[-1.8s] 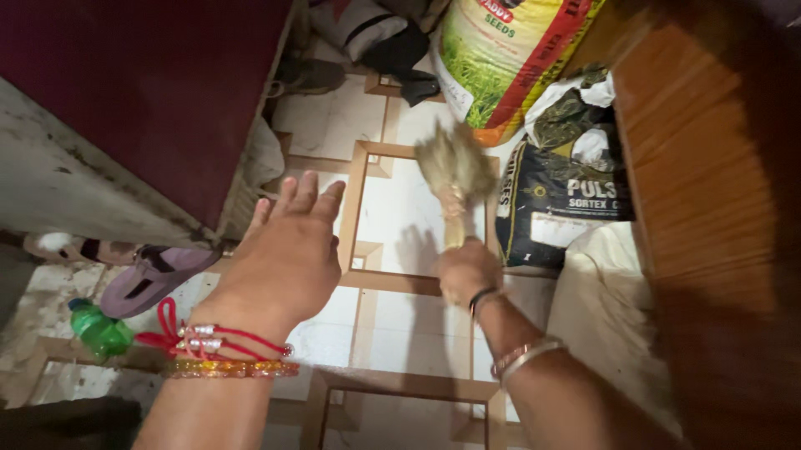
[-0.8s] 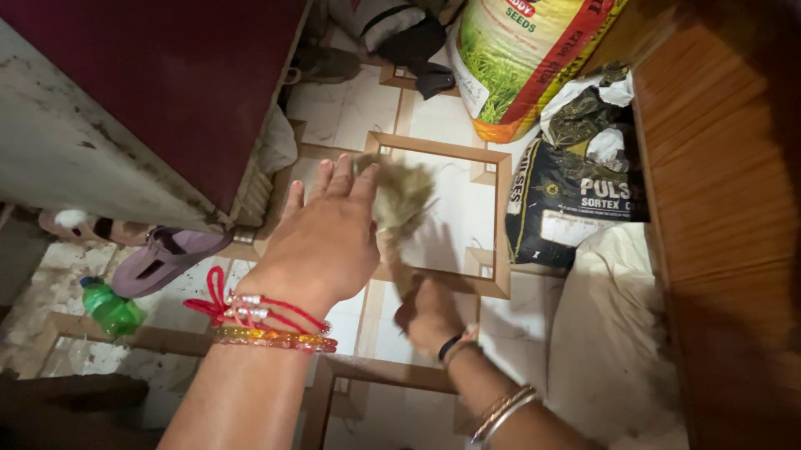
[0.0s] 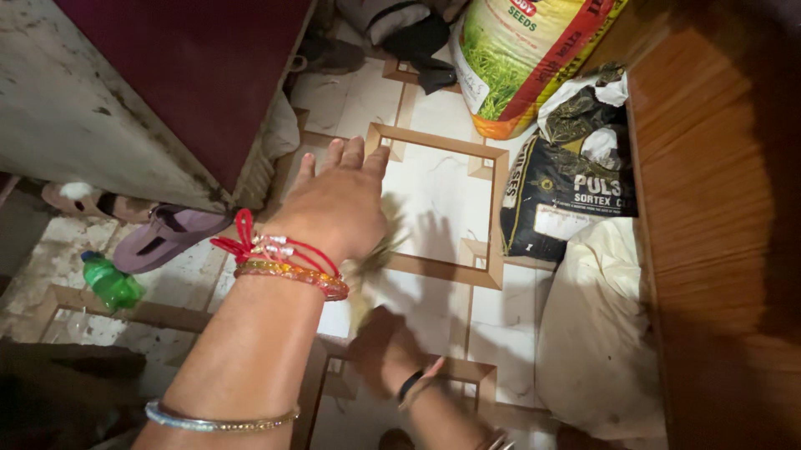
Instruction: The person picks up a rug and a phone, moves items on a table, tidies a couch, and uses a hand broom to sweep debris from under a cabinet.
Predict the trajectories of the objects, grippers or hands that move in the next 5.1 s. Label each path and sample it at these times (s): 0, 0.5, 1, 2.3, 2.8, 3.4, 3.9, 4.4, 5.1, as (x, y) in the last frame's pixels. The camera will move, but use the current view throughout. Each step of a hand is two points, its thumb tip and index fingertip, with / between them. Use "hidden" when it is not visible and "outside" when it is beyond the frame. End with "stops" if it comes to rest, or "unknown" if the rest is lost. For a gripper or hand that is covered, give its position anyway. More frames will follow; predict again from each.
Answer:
straw hand broom: (367, 269) (216, 230) (365, 288) (416, 263) (395, 274) (289, 294) (260, 308) (202, 263) (141, 283)
left hand: (362, 203)/(376, 144) (359, 206)/(374, 147) (362, 211)/(378, 150) (374, 221)/(394, 163) (316, 224)/(315, 171) (83, 280)/(83, 207) (24, 317)/(25, 248) (69, 322)/(56, 245) (59, 325)/(68, 267)
right hand: (379, 363)/(379, 360) (340, 384)/(347, 375) (387, 324)/(388, 312) (431, 341)/(436, 340) (415, 359)/(425, 340) (338, 368)/(350, 367) (239, 369)/(247, 355) (220, 319)/(252, 312) (200, 356)/(222, 341)

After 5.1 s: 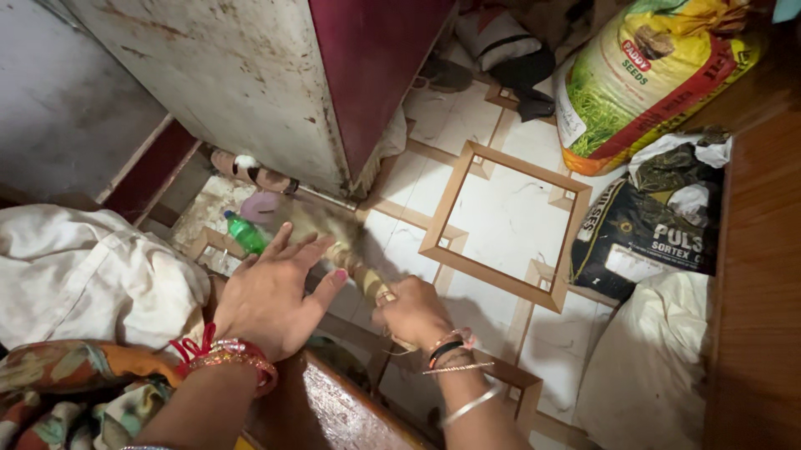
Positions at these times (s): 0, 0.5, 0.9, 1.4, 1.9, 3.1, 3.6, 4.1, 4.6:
straw hand broom: (344, 256) (344, 272) (319, 228) (327, 278) (343, 260) (372, 353) stops
left hand: (342, 274)/(333, 234) (312, 256)/(308, 225) (310, 242)/(296, 215) (286, 229)/(287, 201) (303, 285)/(283, 240) (307, 250)/(264, 172) (281, 215)/(237, 153) (272, 197)/(225, 149) (258, 194)/(218, 165)
right hand: (378, 322)/(388, 315) (388, 337)/(389, 315) (375, 303)/(377, 262) (359, 329)/(363, 318) (397, 325)/(396, 301) (459, 290)/(486, 202) (370, 266)/(393, 189) (313, 247)/(333, 181) (274, 212)/(318, 167)

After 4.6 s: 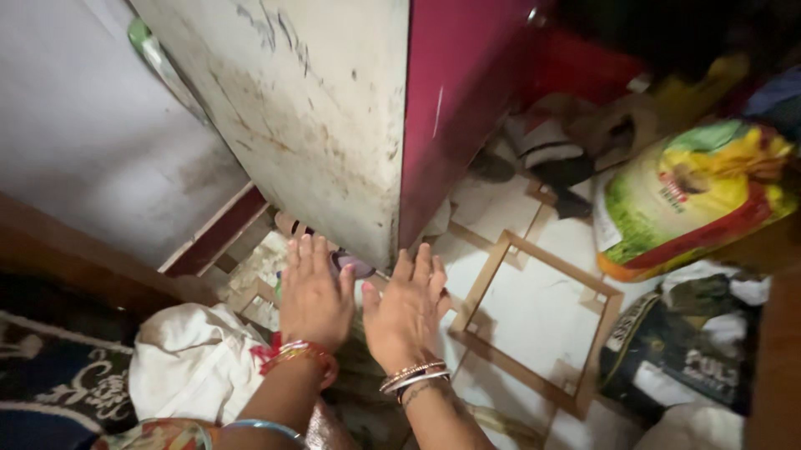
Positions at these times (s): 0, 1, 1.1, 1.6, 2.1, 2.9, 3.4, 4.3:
left hand: (348, 267)/(318, 237) (319, 221)/(295, 189) (312, 219)/(287, 187) (308, 217)/(278, 175) (330, 216)/(291, 168) (354, 186)/(320, 147) (355, 191)/(333, 145) (366, 197)/(347, 160)
right hand: (365, 289)/(406, 251) (356, 282)/(393, 231) (353, 284)/(389, 231) (327, 294)/(353, 242) (320, 294)/(340, 253) (338, 294)/(350, 256) (337, 281)/(356, 246) (331, 271)/(339, 246)

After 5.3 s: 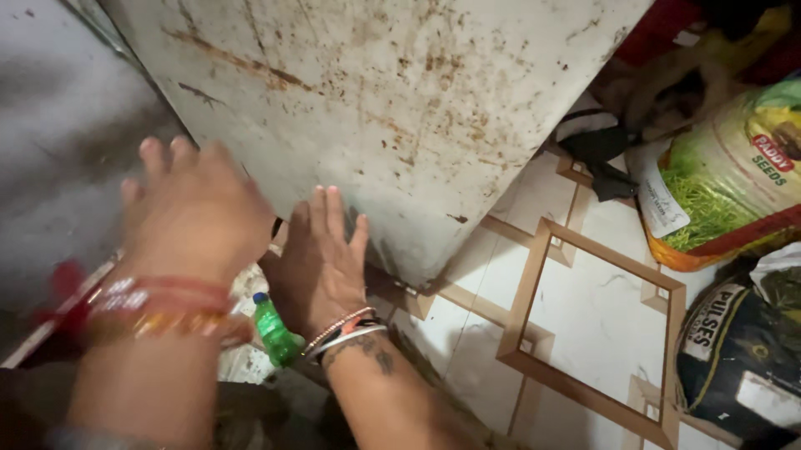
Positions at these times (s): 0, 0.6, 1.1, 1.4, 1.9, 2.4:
left hand: (256, 195)/(213, 163) (213, 248)/(152, 170) (200, 241)/(140, 166) (199, 184)/(143, 123) (186, 228)/(140, 168) (171, 218)/(123, 170)
right hand: (259, 254)/(307, 199) (239, 264)/(273, 198) (253, 275)/(280, 216) (237, 283)/(266, 224) (233, 280)/(259, 211) (253, 282)/(281, 229)

